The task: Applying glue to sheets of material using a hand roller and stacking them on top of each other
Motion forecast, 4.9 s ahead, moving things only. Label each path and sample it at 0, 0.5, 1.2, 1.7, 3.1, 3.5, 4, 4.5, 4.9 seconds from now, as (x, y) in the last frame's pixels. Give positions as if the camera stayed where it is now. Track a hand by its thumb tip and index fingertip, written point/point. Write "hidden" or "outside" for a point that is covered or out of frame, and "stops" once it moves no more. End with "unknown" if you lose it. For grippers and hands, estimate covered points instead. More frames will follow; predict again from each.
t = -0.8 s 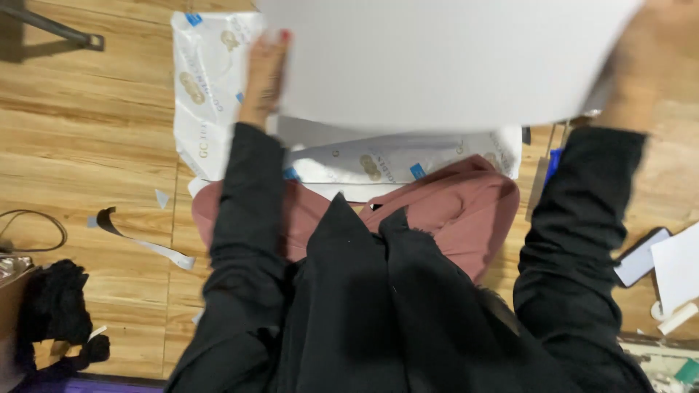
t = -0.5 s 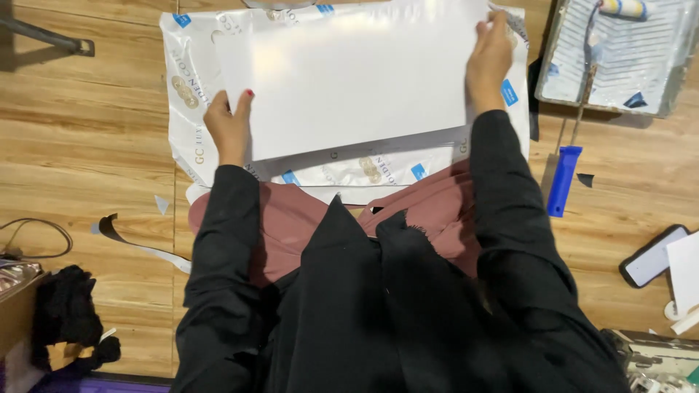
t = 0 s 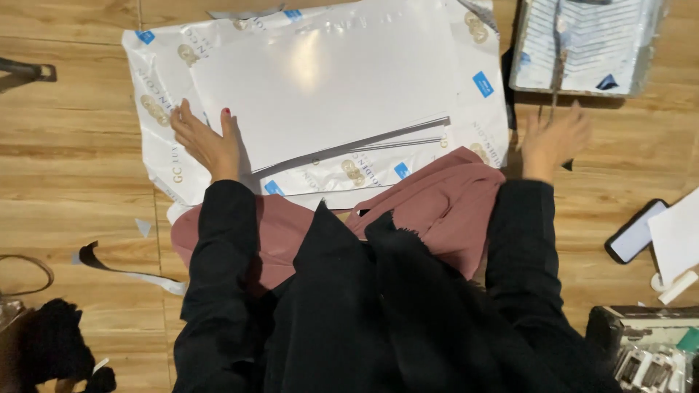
blue-handled glue roller: (557, 79) (566, 125) (475, 120) (509, 132) (451, 113) (452, 96) (409, 74) (404, 79) (475, 135)
left hand: (229, 112)/(189, 99) (336, 150)/(334, 126) (291, 106)/(261, 83) (282, 106)/(257, 84) (275, 107)/(256, 82) (279, 106)/(248, 85) (270, 108)/(247, 83) (259, 111)/(249, 86) (247, 113)/(248, 99)
right hand: (530, 112)/(570, 103) (571, 187)/(577, 159) (531, 159)/(512, 130) (579, 162)/(554, 143) (476, 161)/(475, 136) (487, 146)/(481, 119) (467, 93)/(440, 73) (459, 99)/(431, 80) (529, 158)/(502, 140)

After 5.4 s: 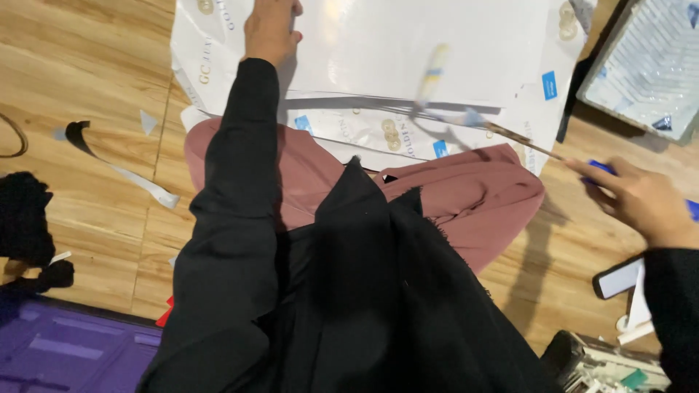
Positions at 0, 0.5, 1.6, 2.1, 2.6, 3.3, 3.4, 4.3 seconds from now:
glossy white sheet: (399, 33) (399, 33) (399, 33) (395, 26) (405, 19) (400, 3) stops
blue-handled glue roller: (535, 146) (627, 159) (366, 116) (433, 118) (462, 112) (397, 72) (373, 57) (416, 42)
left hand: (293, 33)/(293, 15) (292, 32)/(270, 17) (124, 53)/(165, 25) (243, 16)/(256, 22) (259, 67)/(263, 47) (335, 101)/(330, 64) (329, 99)/(331, 67) (335, 105)/(338, 66)
right hand: (589, 183)/(570, 160) (678, 225)/(669, 197) (425, 148)/(404, 123) (485, 159)/(466, 128) (509, 157)/(495, 127) (443, 133)/(435, 99) (415, 106)/(406, 79) (460, 101)/(453, 70)

